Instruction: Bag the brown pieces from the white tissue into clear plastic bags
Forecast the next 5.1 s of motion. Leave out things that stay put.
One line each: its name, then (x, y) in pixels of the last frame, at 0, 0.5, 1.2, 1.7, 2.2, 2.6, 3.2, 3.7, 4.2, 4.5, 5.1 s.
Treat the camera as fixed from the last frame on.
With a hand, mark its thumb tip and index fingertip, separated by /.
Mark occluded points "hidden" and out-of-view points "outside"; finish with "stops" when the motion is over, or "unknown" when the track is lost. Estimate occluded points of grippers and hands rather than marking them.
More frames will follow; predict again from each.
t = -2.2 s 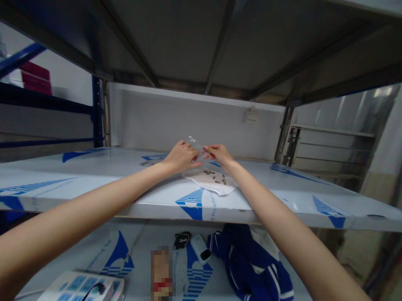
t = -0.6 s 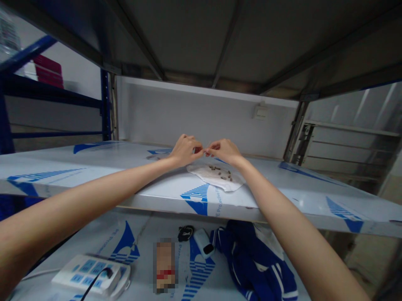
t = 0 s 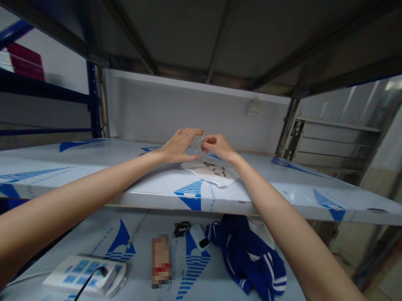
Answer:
left hand: (199, 155)/(203, 136) (201, 154)/(200, 135) (199, 151)/(196, 141) (195, 145)/(191, 138) (202, 153)/(199, 142) (199, 150)/(196, 140) stops
right hand: (203, 146)/(202, 149) (203, 145)/(202, 149) (208, 163)/(207, 162) (207, 164)/(207, 164) (199, 143)/(200, 142) (210, 153)/(208, 152) (207, 164)/(206, 164) (198, 143)/(198, 144) (200, 162)/(198, 163) (201, 145)/(201, 144) (204, 162)/(204, 161)

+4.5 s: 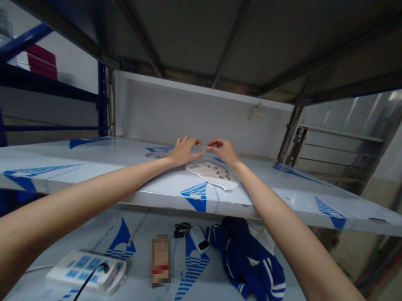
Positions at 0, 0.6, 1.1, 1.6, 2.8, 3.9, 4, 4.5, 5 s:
batch of small brown pieces: hidden hidden hidden hidden hidden hidden (189, 159) (195, 158) (198, 164)
left hand: (204, 154)/(201, 145) (204, 153)/(201, 145) (205, 154)/(201, 146) (204, 154)/(201, 145) (204, 154)/(201, 146) (206, 151)/(202, 144) (201, 141)/(200, 141) (198, 134)/(197, 138) (201, 138)/(199, 141)
right hand: (206, 148)/(206, 147) (208, 165)/(209, 164) (204, 147)/(205, 144) (202, 147)/(202, 150) (220, 169)/(220, 170) (205, 153)/(205, 154) (207, 150)/(207, 151) (211, 144)/(210, 138) (210, 147)/(211, 141)

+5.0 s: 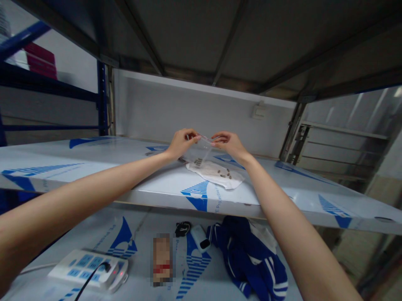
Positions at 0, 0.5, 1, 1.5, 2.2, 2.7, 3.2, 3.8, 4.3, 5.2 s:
clear plastic zip bag: (199, 152) (198, 150) (200, 150) (200, 148) (201, 156) (203, 158) (208, 146) (191, 151) (183, 154) (183, 160)
clear plastic zip bag: hidden hidden hidden hidden hidden hidden hidden hidden (237, 160) (204, 152)
batch of small brown pieces: (198, 162) (198, 159) (200, 158) (199, 157) (201, 166) (205, 168) (204, 154) (183, 158) (181, 156) hidden
left hand: (201, 136)/(199, 139) (199, 135)/(198, 138) (198, 134)/(198, 137) (197, 133)/(197, 137) (205, 142)/(205, 146) (206, 142)/(204, 150) (204, 142)/(206, 148) (190, 138)/(188, 140) (180, 140)/(176, 142) (204, 151)/(202, 156)
right hand: (211, 145)/(212, 139) (211, 143)/(210, 141) (211, 141)/(211, 143) (210, 140)/(208, 140) (208, 146)/(209, 147) (207, 144)/(208, 148) (213, 136)/(214, 140) (221, 158)/(220, 157) (232, 164)/(233, 160) (208, 150)/(207, 149)

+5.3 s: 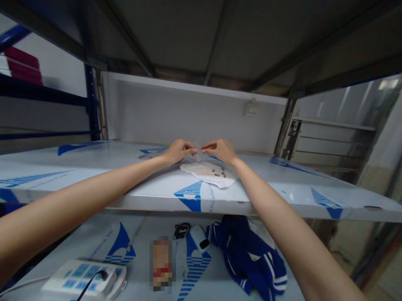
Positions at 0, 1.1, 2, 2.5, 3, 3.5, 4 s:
clear plastic zip bag: (197, 155) (195, 154) (191, 156) (193, 157) (202, 155) (203, 153) (206, 153)
left hand: (196, 150)/(195, 155) (197, 148)/(193, 153) (196, 146)/(191, 152) (197, 148)/(192, 154) (202, 151)/(199, 157) (208, 161)/(207, 142) (208, 156)/(205, 142)
right hand: (202, 150)/(202, 149) (198, 148)/(196, 155) (196, 151)/(196, 157) (199, 152)/(198, 158) (204, 154)/(202, 155) (209, 153)/(209, 157) (212, 146)/(212, 155)

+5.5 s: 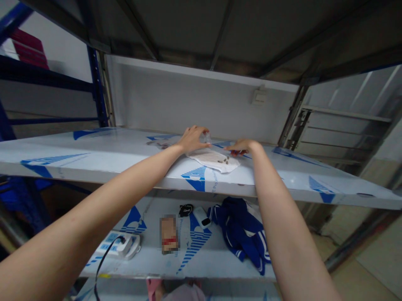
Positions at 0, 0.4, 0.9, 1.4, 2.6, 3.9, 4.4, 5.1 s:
left hand: (211, 145)/(209, 133) (210, 146)/(209, 135) (211, 147)/(209, 137) (217, 142)/(215, 134) (217, 142)/(213, 135) (218, 141)/(214, 134) (213, 138)/(209, 132) (219, 141)/(215, 132)
right hand: (222, 151)/(230, 152) (225, 159)/(232, 158) (226, 157)/(230, 156) (215, 134)/(213, 131) (214, 132)/(214, 132) (217, 130)/(216, 133) (227, 165)/(224, 162) (215, 133)/(215, 130)

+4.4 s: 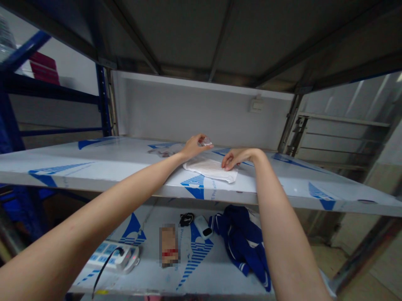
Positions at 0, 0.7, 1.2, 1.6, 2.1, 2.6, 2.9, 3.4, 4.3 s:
clear plastic zip bag: (205, 144) (210, 146) (208, 145) (209, 145) (206, 147) (206, 148) (207, 150) (207, 151) (207, 154)
batch of small brown pieces: hidden hidden hidden (212, 142) (210, 143) (207, 156) (208, 158) (207, 158) (206, 162)
left hand: (212, 146)/(208, 140) (217, 149)/(214, 140) (214, 143)/(211, 136) (205, 133)/(206, 137) (205, 132)/(206, 134) (202, 132)/(203, 135) (203, 134)/(204, 136) (210, 137)/(211, 140) (208, 136)/(205, 142)
right hand: (226, 173)/(223, 169) (213, 141)/(213, 138) (213, 142)/(214, 144) (217, 137)/(218, 137) (216, 139)/(217, 139) (216, 139)/(218, 138) (216, 139)/(223, 130) (214, 139)/(215, 138) (216, 142)/(213, 139)

